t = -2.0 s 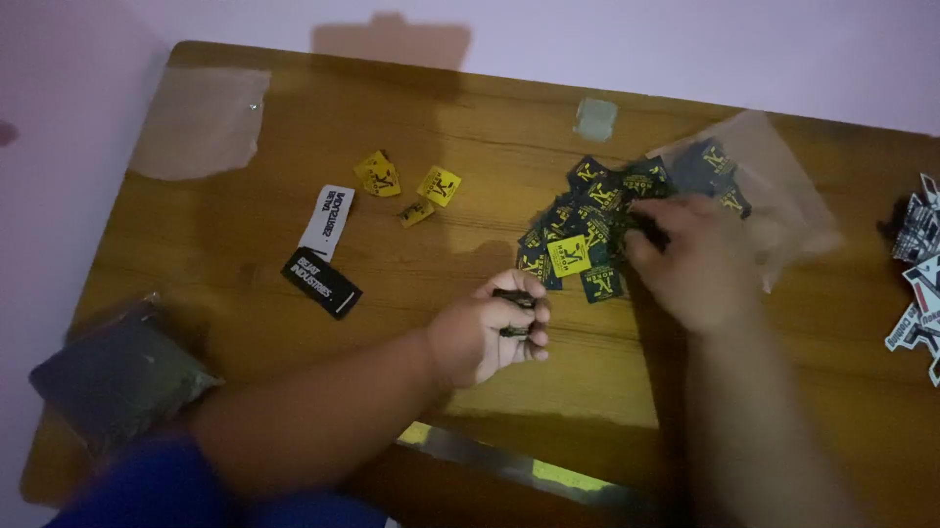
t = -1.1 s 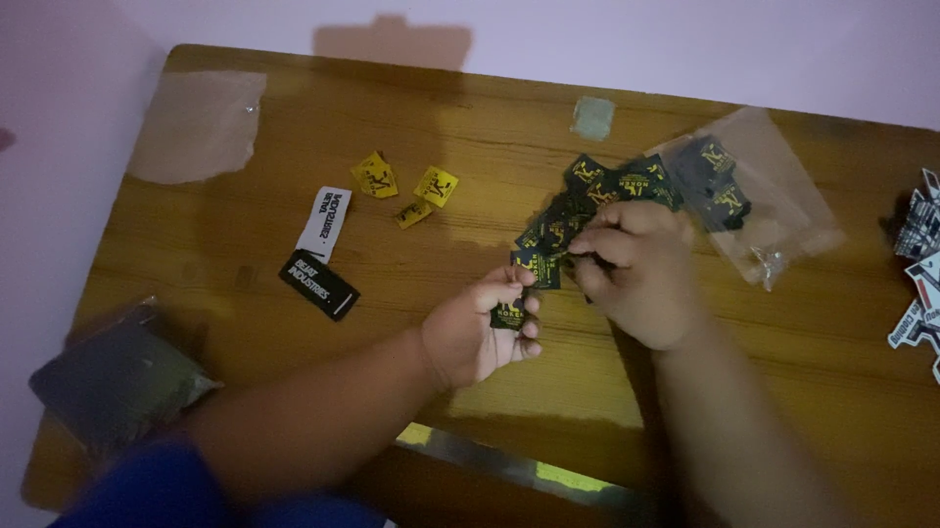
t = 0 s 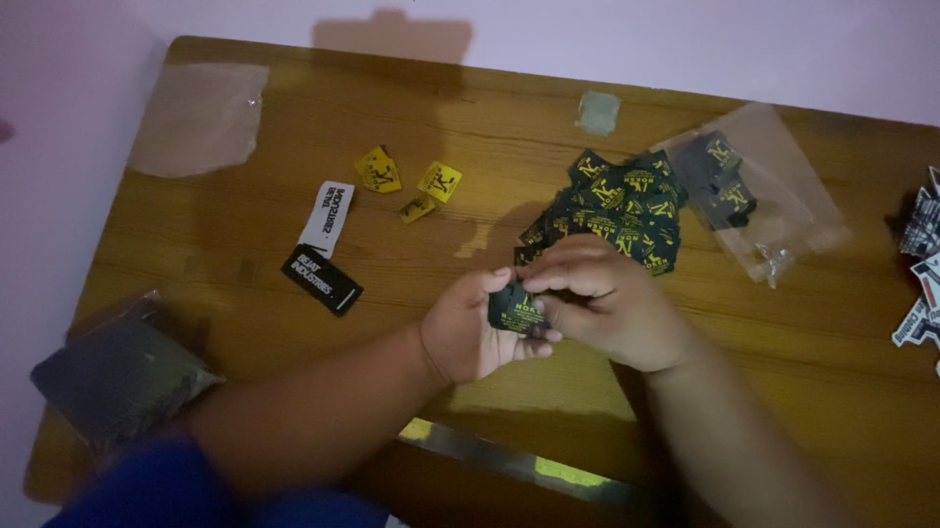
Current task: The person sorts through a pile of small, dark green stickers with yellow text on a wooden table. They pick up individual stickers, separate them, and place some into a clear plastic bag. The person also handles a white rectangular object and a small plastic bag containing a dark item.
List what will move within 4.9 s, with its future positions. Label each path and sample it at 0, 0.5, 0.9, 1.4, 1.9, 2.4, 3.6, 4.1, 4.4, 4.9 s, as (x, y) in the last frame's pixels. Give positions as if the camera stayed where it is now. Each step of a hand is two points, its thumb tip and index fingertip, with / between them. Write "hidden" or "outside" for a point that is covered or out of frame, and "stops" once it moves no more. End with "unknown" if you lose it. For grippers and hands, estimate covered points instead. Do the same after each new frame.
left hand: (505, 275)/(533, 287) (523, 291)/(533, 280) (522, 291)/(527, 275) (512, 289)/(522, 273) (512, 291)/(523, 274) (509, 293)/(521, 275) (522, 274)/(537, 284) (492, 254)/(532, 278) (524, 292)/(534, 283) (506, 289)/(529, 278)
right hand: (535, 298)/(521, 281) (626, 218)/(621, 228) (555, 277)/(563, 234) (568, 256)/(574, 228) (575, 244)/(590, 215) (586, 235)/(595, 234) (552, 280)/(547, 255) (551, 293)/(536, 266) (550, 296)/(534, 266) (541, 306)/(528, 280)

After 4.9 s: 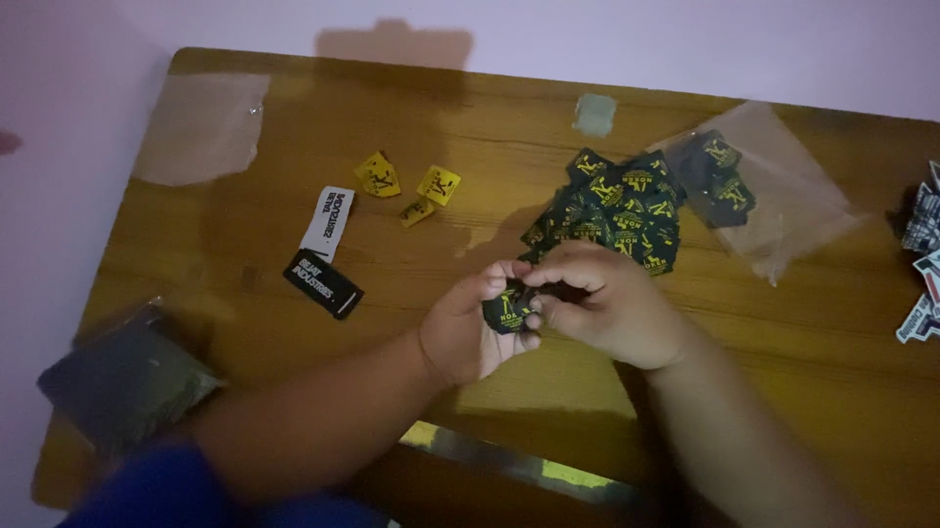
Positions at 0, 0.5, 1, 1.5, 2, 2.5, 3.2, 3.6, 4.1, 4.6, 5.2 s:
stack of dark green and yellow stickers: (508, 308) (511, 318) (507, 315) (507, 309) (507, 316) (518, 310) (525, 317) (524, 291) (533, 277) (518, 282) (535, 284)
left hand: (504, 285)/(527, 274) (532, 296)/(529, 282) (514, 285)/(526, 282) (500, 274)/(528, 272) (528, 267)/(543, 271) (539, 298)/(545, 265) (539, 340)/(549, 273) (533, 321)/(536, 273) (525, 297)/(518, 275) (518, 287)/(508, 285) (535, 298)/(530, 261)
right hand: (538, 301)/(525, 275) (538, 281)/(536, 270) (540, 290)/(535, 284) (514, 281)/(521, 279) (501, 343)/(505, 266) (495, 333)/(504, 273) (520, 358)/(514, 303) (521, 312)/(532, 286) (543, 289)/(548, 222) (532, 321)/(515, 257) (549, 298)/(548, 272)

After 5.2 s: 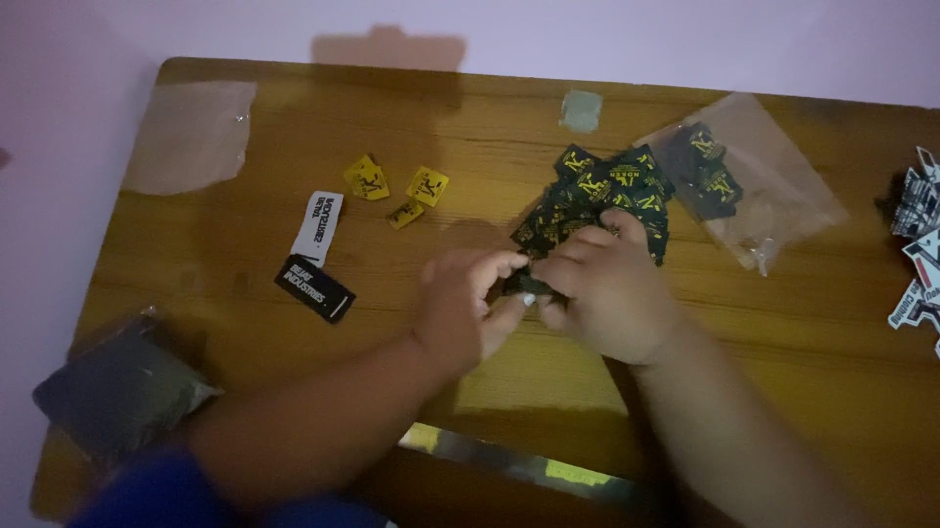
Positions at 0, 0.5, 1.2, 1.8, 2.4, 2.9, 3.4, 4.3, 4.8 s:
stack of dark green and yellow stickers: (526, 282) (524, 289) (516, 284) (513, 303) (498, 293) (497, 291) (494, 296) (497, 292) (502, 293)
dark green sticker with yellow logo: hidden hidden hidden hidden hidden hidden hidden (519, 269) (544, 288)
left hand: (525, 295)/(519, 259) (522, 301)/(521, 277) (511, 292)/(503, 276) (521, 316)/(522, 260) (514, 291)/(527, 267) (510, 284)/(520, 261) (508, 272)/(508, 260) (504, 261)/(500, 265) (496, 269)/(518, 261)
right hand: (541, 295)/(539, 269) (535, 296)/(536, 274) (523, 313)/(516, 259) (518, 311)/(514, 287) (568, 241)/(585, 222) (576, 238)/(579, 229) (519, 291)/(517, 271) (531, 288)/(536, 255) (557, 276)/(538, 267)

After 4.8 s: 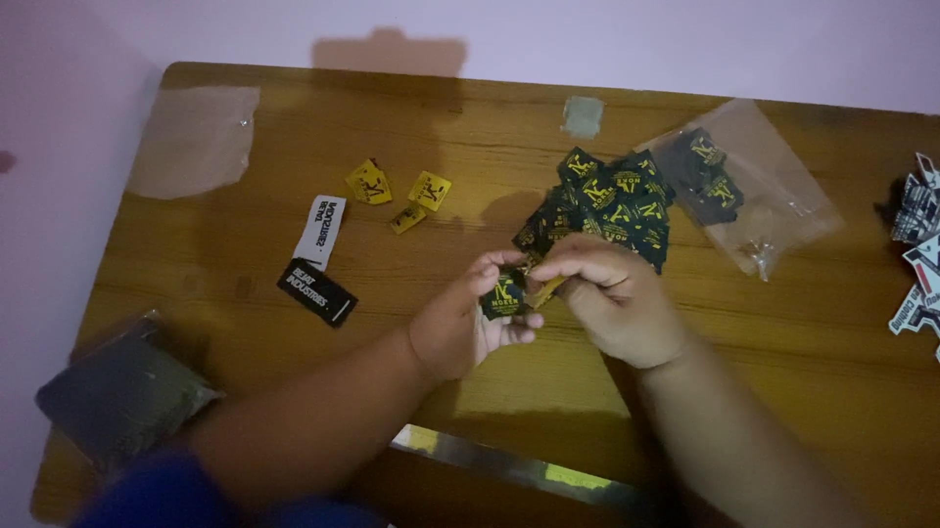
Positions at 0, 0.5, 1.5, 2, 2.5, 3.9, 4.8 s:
dark green sticker with yellow logo: (545, 290) (516, 315) hidden hidden hidden hidden hidden
left hand: (496, 271)/(519, 263) (513, 309)/(536, 277) (506, 301)/(520, 266) (497, 296)/(509, 266) (498, 287)/(508, 264) (494, 251)/(535, 272) (507, 295)/(509, 265)
right hand: (557, 278)/(538, 270) (529, 308)/(512, 285) (559, 257)/(564, 219) (572, 251)/(582, 231) (570, 238)/(578, 223) (497, 347)/(503, 256) (559, 261)/(568, 242)

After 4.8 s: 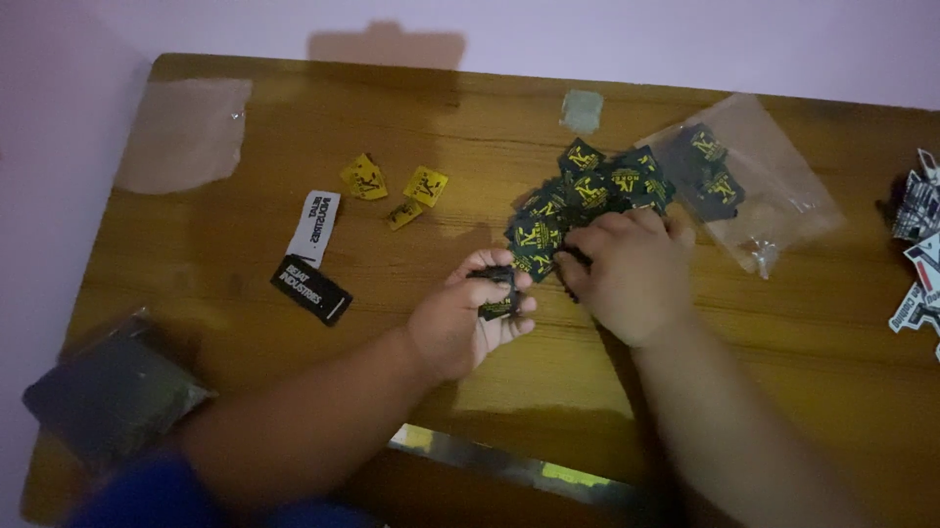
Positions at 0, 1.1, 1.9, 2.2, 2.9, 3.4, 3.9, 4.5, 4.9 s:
stack of dark green and yellow stickers: (496, 292) (493, 295) (495, 301) (500, 303) (509, 314) (498, 301) (495, 292) (482, 291) (486, 288)
dark green sticker with yellow logo: hidden (552, 227) (510, 264) (520, 264) hidden hidden hidden hidden hidden
dark green sticker with yellow logo: hidden hidden hidden hidden hidden hidden (540, 268) (488, 297) hidden
left hand: (506, 293)/(508, 262) (501, 277)/(503, 259) (506, 266)/(504, 266) (515, 270)/(510, 271) (522, 292)/(526, 277) (509, 275)/(513, 266) (507, 282)/(505, 266) (473, 261)/(484, 255) (499, 281)/(488, 261)
right hand: (559, 258)/(568, 238) (558, 246)/(571, 230) (557, 240)/(568, 201) (539, 271)/(541, 260) (557, 242)/(550, 220) (569, 238)/(579, 224) (539, 294)/(565, 260) (519, 321)/(491, 289) (557, 249)/(573, 209)

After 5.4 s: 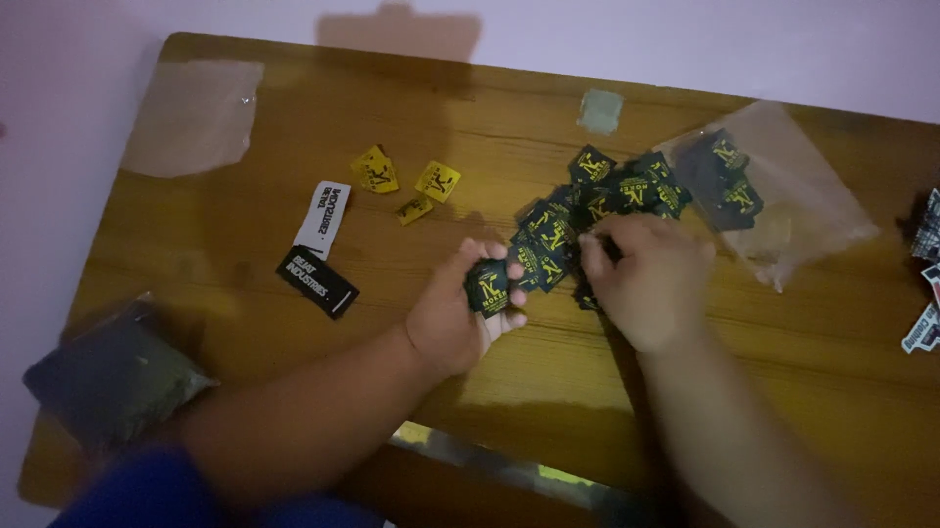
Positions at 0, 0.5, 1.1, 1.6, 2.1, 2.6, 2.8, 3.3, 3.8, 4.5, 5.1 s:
stack of dark green and yellow stickers: (488, 287) (505, 300) (501, 304) (512, 339) (510, 309) (506, 302) (502, 304) (501, 304) (515, 332) (513, 315) (516, 332)
dark green sticker with yellow logo: hidden (557, 298) (532, 311) hidden hidden hidden hidden hidden hidden hidden hidden
left hand: (473, 243)/(501, 258) (541, 304)/(530, 284) (496, 263)/(521, 266) (512, 304)/(548, 294) (533, 310)/(543, 279) (518, 301)/(520, 275) (517, 293)/(512, 277) (515, 291)/(511, 273) (528, 289)/(539, 286) (522, 291)/(526, 277) (534, 311)/(542, 293)
right hand: (583, 235)/(596, 223) (524, 322)/(541, 299) (543, 308)/(537, 296) (529, 319)/(514, 317) (521, 337)/(506, 259) (570, 264)/(592, 224) (575, 253)/(587, 227) (583, 229)/(591, 233) (516, 310)/(518, 302) (528, 296)/(539, 276) (534, 301)/(527, 293)

